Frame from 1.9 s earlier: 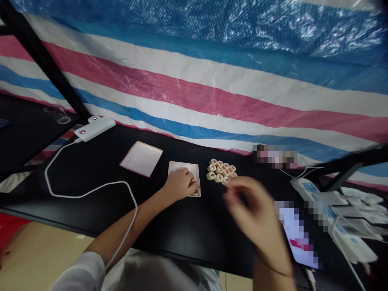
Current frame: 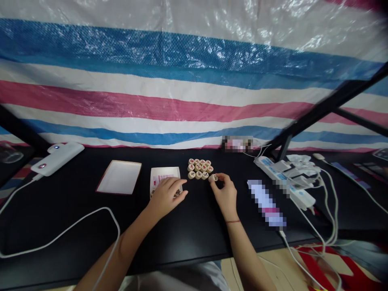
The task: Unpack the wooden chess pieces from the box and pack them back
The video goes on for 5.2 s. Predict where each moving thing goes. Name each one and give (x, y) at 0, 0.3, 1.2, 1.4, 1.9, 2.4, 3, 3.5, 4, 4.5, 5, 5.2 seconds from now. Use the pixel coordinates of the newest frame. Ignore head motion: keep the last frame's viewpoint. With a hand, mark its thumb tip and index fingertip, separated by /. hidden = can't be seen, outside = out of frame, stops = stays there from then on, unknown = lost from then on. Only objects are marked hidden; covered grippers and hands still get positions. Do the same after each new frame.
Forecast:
round wooden chess piece: hidden hidden hidden hidden (158, 190) (175, 185) (191, 185) (193, 183) hidden hidden hidden hidden
round wooden chess piece: hidden hidden hidden hidden hidden hidden (175, 185) (184, 192) (190, 186) (194, 182) stops
left hand: (184, 190)/(187, 182) (182, 187)/(186, 183) (158, 184)/(158, 188) (159, 189)/(158, 192) (160, 191)/(160, 189) (176, 185)/(175, 183) (179, 184)/(180, 181) (185, 197)/(185, 183) (169, 180)/(172, 175) (170, 180)/(172, 180) (168, 178)/(169, 181) (168, 180)/(168, 183)
right hand: (211, 178)/(214, 176) (211, 180)/(214, 178) (177, 179)/(176, 184) (177, 179)/(179, 189) (180, 178)/(178, 181) (181, 188)/(176, 182) (193, 185)/(192, 182) (186, 193)/(184, 186) (193, 189)/(190, 186) (196, 187)/(193, 183) stops

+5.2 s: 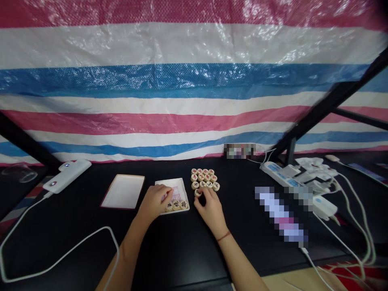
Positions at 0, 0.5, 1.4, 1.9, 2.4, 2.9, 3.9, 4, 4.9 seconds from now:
round wooden chess piece: (169, 205) (167, 205) (187, 203) (205, 197) (204, 196) hidden hidden hidden hidden
round wooden chess piece: hidden hidden hidden (168, 189) (193, 204) (206, 193) stops
round wooden chess piece: (176, 205) (176, 205) (176, 205) (176, 205) (176, 205) (176, 205) (175, 206) (175, 205) (195, 199)
left hand: (171, 192)/(172, 196) (172, 203)/(169, 207) (179, 201)/(178, 200) (171, 194)/(171, 184) (190, 209)/(193, 201) (171, 195)/(175, 195) (174, 203)/(175, 206) (175, 203)/(175, 207) (177, 198)/(179, 197)
right hand: (200, 197)/(198, 194) (179, 210)/(182, 199) (187, 207)/(184, 199) (205, 198)/(206, 196) (193, 204)/(194, 197) (205, 197)/(206, 192) (181, 213)/(182, 199) (181, 211)/(182, 199) (195, 202)/(194, 194)

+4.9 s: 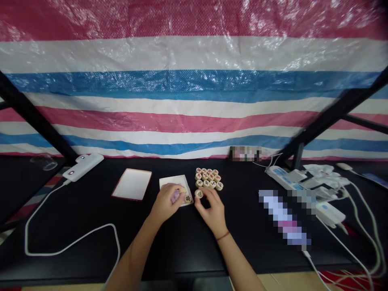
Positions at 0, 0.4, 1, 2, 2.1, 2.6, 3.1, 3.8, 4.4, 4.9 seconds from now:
round wooden chess piece: (199, 193) (217, 192) (216, 193) hidden hidden hidden hidden hidden hidden hidden
round wooden chess piece: (182, 190) (167, 181) (191, 199) (216, 190) stops
round wooden chess piece: (188, 198) (188, 198) (188, 198) (188, 198) (188, 198) (188, 198) (190, 198) (201, 194) (223, 195) (223, 196)
round wooden chess piece: hidden hidden hidden hidden hidden hidden hidden (189, 191) (185, 190) (198, 202)
left hand: (182, 192)/(184, 191) (171, 182)/(172, 175) (188, 201)/(194, 195) (183, 194)/(186, 191) (184, 194)/(186, 192) (187, 198)/(185, 199) (189, 198)/(189, 199) (188, 193)/(188, 191) (186, 193)/(188, 185) (193, 205)/(201, 198)
right hand: (199, 196)/(198, 189) (217, 193)/(219, 191) (192, 203)/(193, 197) (216, 195)/(216, 190) (216, 195)/(216, 190) (189, 207)/(188, 194) (191, 203)/(190, 197) (202, 198)/(201, 190) (222, 195)/(224, 191) (197, 203)/(196, 197)

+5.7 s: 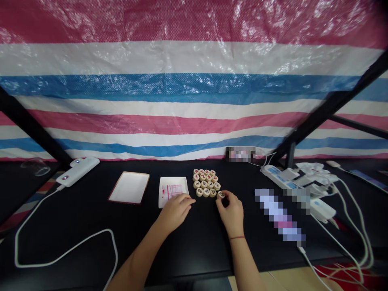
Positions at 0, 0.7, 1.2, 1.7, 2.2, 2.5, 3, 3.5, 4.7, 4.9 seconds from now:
white box base: (173, 192) (173, 192) (172, 191) (172, 191) (174, 191) (173, 188) (175, 180) stops
folded red-and-white chessboard sheet: (173, 192) (173, 192) (168, 193) (167, 194) (209, 227) (204, 219) (205, 216) (206, 212) (213, 210) (213, 210)
left hand: (189, 204)/(197, 202) (189, 202)/(194, 198) (160, 187)/(161, 181) (159, 186)/(160, 180) (165, 207)/(169, 205) (166, 204)/(169, 203) (167, 197)/(170, 198) (168, 192)/(171, 193) (168, 205)/(170, 210) (168, 205)/(170, 210)
right hand: (220, 196)/(221, 192) (223, 196)/(224, 192) (171, 191)/(169, 189) (170, 186)/(170, 184) (211, 216)/(208, 204) (206, 227)/(202, 213) (203, 226)/(199, 210) (199, 214)/(198, 202) (179, 208)/(183, 213) (179, 208)/(183, 213)

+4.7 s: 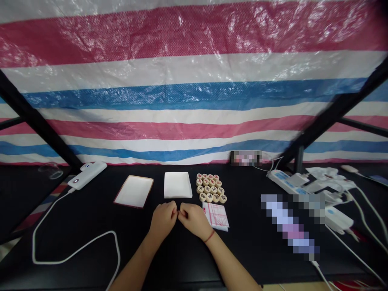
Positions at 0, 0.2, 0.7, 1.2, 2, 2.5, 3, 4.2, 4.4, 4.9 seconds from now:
white box base: (178, 184) (178, 184) (178, 184) (178, 184) (178, 184) (178, 185) (182, 203) (182, 206) stops
folded red-and-white chessboard sheet: (216, 216) (216, 216) (216, 216) (216, 216) (212, 217) (212, 218) (182, 211) (179, 215) stops
left hand: (171, 210)/(174, 215) (171, 210)/(174, 215) (171, 210)/(174, 215) (171, 210)/(173, 215) (139, 206)/(142, 199) (171, 199)/(174, 192) (170, 215)/(173, 212) (165, 200)/(166, 188) stops
right hand: (182, 213)/(186, 218) (182, 213)/(186, 218) (182, 213)/(186, 217) (182, 213)/(186, 217) (214, 227)/(212, 215) (215, 224)/(210, 222) (181, 211)/(180, 214) (192, 186)/(192, 184) (196, 175)/(199, 172) (192, 174)/(193, 172)

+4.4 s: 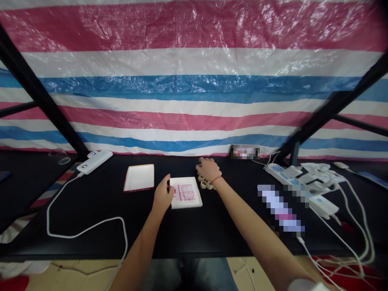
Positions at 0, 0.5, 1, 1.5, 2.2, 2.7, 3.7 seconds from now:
round wooden chess piece: hidden (195, 164) (175, 185) (175, 184) (174, 182) (174, 183) (171, 177)
round wooden chess piece: hidden hidden (201, 171) (201, 171) (203, 164) (204, 161) (185, 185)
left hand: (170, 187)/(170, 175) (170, 187)/(172, 176) (167, 185)/(173, 176) (174, 188)/(176, 178) (176, 185)/(179, 179) (174, 188)/(179, 181) (174, 179)/(172, 175)
right hand: (198, 165)/(200, 163) (194, 164)/(195, 162) (177, 187)/(173, 186) (184, 184)/(177, 180) (205, 162)/(205, 161) (204, 169)/(203, 165) (184, 186)/(181, 186)

